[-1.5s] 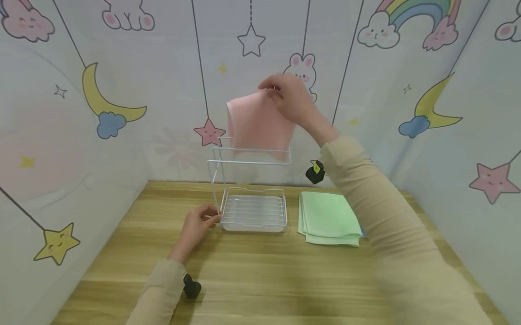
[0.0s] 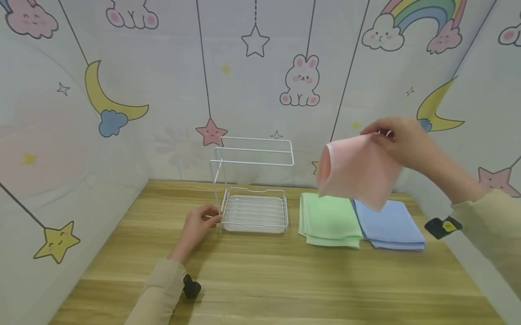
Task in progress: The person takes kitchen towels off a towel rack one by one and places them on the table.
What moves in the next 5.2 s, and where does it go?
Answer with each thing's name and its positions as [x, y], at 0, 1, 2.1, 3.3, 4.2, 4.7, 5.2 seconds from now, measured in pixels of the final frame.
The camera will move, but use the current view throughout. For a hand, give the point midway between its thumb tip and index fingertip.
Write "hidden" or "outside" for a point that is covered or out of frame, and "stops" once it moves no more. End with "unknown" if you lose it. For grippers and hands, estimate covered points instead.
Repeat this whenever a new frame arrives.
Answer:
pink towel: [360, 170] [345, 241] [342, 283] [341, 281] [341, 279] [341, 283] [341, 284]
right hand: [362, 136] [340, 213] [327, 247] [324, 245] stops

